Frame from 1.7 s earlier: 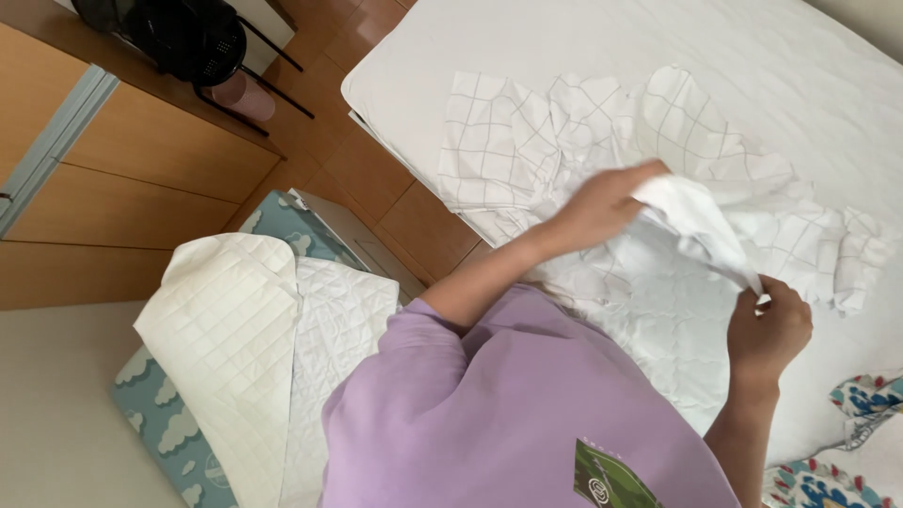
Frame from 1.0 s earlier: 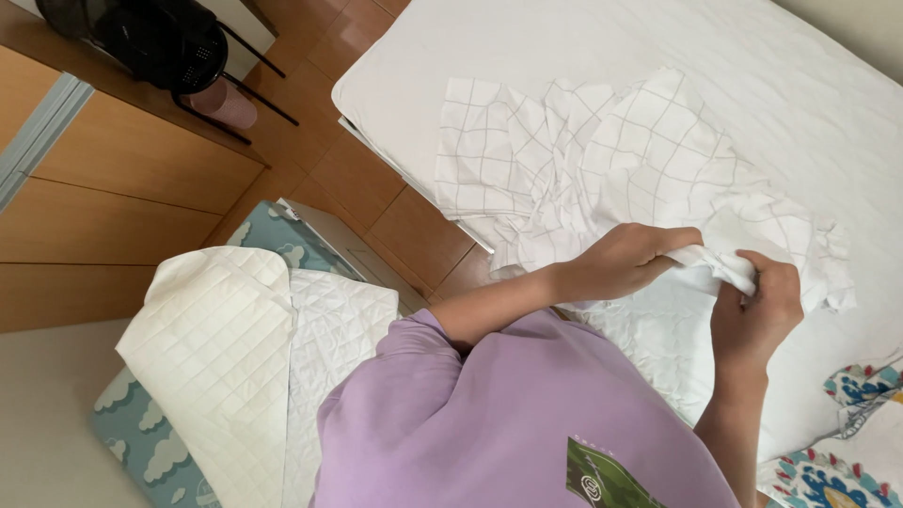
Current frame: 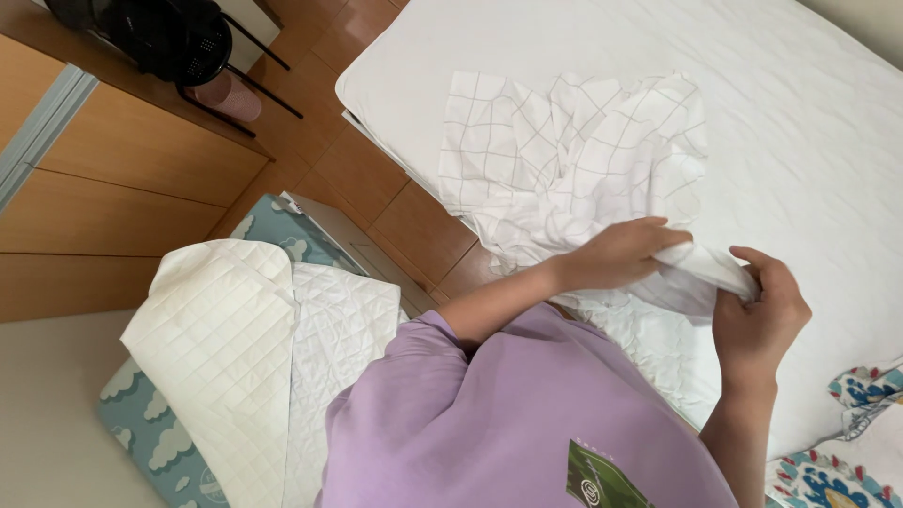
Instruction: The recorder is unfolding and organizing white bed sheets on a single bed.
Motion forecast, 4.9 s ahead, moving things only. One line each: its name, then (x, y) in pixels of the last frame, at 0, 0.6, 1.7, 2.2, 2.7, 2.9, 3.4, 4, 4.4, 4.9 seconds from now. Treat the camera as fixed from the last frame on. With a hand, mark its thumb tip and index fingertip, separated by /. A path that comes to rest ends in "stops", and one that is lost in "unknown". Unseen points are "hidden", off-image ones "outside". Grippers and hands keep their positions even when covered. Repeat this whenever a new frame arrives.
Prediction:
white grid-patterned bed sheet: (593, 190) (622, 200) (586, 191) (595, 196) (577, 181) (574, 181) (608, 198) (589, 179) (609, 191) (584, 182)
left hand: (662, 261)/(691, 246) (628, 189)/(617, 130) (682, 292)/(706, 251) (631, 175)/(640, 169) (693, 303)/(720, 218) (675, 269)/(679, 254) (605, 149)/(609, 116) (649, 219)/(677, 212) (603, 166)/(612, 135) (656, 252)/(684, 243)
right hand: (731, 286)/(728, 261) (798, 296)/(789, 278) (729, 270)/(721, 257) (701, 272)/(702, 269) (715, 255)/(706, 253) (679, 260)/(688, 259) (708, 267)/(701, 270) (696, 263)/(701, 255) (752, 260)/(744, 267) (697, 265)/(700, 253)

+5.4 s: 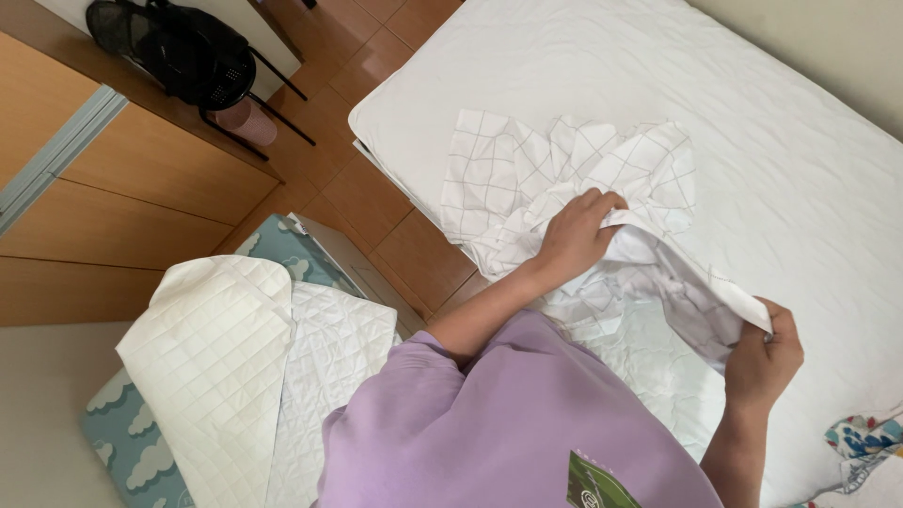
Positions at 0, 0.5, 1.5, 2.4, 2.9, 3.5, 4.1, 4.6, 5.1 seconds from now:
white grid-patterned bed sheet: (614, 233) (574, 217) (605, 248) (563, 217) (560, 216) (572, 201) (571, 214) (561, 213) (566, 229)
left hand: (625, 236)/(630, 211) (664, 284)/(671, 283) (639, 205)/(652, 203) (674, 288)/(668, 287) (665, 297)/(671, 290) (626, 220)/(642, 215) (669, 288)/(681, 225) (678, 274)/(680, 272) (596, 189)/(597, 187)
right hand: (751, 314)/(741, 308) (692, 308)/(700, 302) (709, 321)/(716, 309) (685, 302)/(693, 302) (684, 297)/(691, 293) (721, 310)/(722, 300) (758, 306)/(764, 292) (679, 299)/(705, 265) (780, 326)/(781, 307)

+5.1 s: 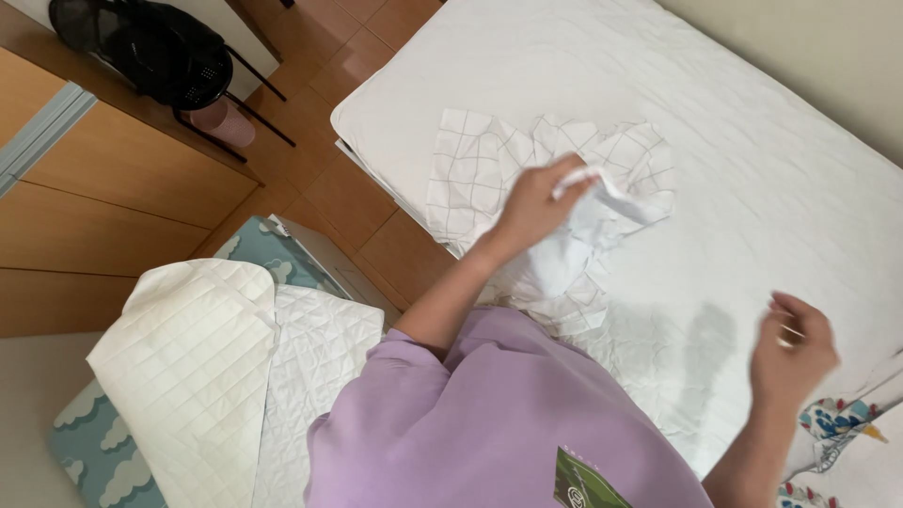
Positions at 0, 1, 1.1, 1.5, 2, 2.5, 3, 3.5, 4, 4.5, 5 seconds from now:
white grid-patterned bed sheet: (564, 226) (565, 214) (565, 203) (584, 203) (553, 212) (562, 218) (557, 217) (541, 214) (593, 227) (553, 212) (557, 209)
left hand: (596, 186)/(596, 184) (657, 273)/(654, 264) (639, 262)/(636, 251) (624, 248)/(618, 242) (634, 284)/(626, 274) (649, 270)/(649, 264) (640, 267)/(643, 261) (663, 323)/(664, 314) (595, 230)/(617, 219) (629, 276)/(645, 267) (612, 242)/(626, 235)
right hand: (773, 325)/(774, 306) (694, 318)/(690, 310) (756, 332)/(751, 322) (805, 328)/(835, 303) (654, 310)/(660, 313) (667, 309)/(718, 274) (702, 309)/(705, 329) (635, 314)/(649, 285) (787, 341)/(782, 346) (635, 310)/(687, 264) (721, 310)/(725, 311)

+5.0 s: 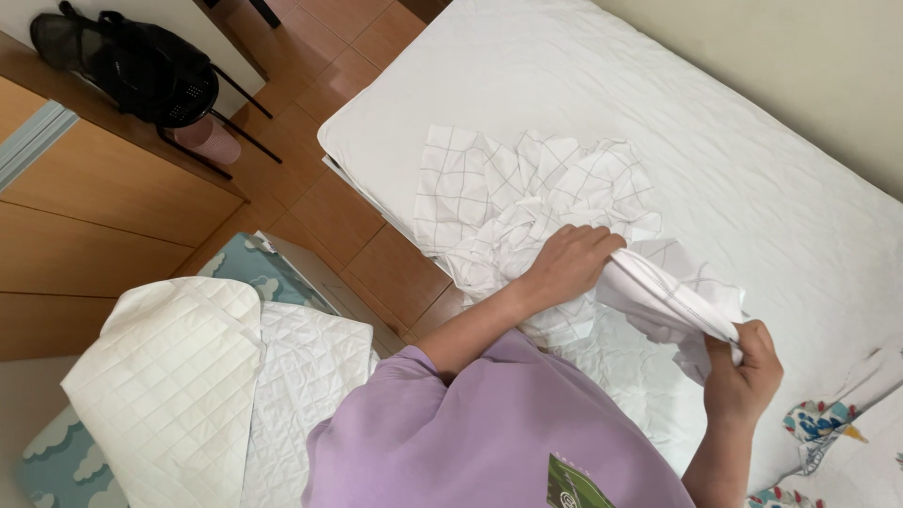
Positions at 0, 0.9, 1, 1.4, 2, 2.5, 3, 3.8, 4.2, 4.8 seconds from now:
white grid-patterned bed sheet: (553, 223) (544, 228) (543, 228) (543, 227) (582, 243) (547, 224) (551, 226) (535, 223) (533, 222) (508, 227)
left hand: (606, 258)/(619, 251) (647, 288)/(639, 294) (644, 286)/(640, 289) (650, 342)/(686, 303) (583, 225)/(600, 214) (646, 308)/(665, 294) (631, 227)/(634, 227) (608, 242)/(620, 239) (591, 234)/(600, 237) (599, 280)/(611, 262)
right hand: (708, 326)/(712, 328) (644, 321)/(665, 305) (652, 319)/(660, 313) (663, 315)/(664, 328) (740, 325)/(753, 324) (647, 305)/(643, 299) (710, 284)/(700, 305) (679, 281)/(671, 281) (680, 275)/(676, 269) (620, 279)/(617, 267)

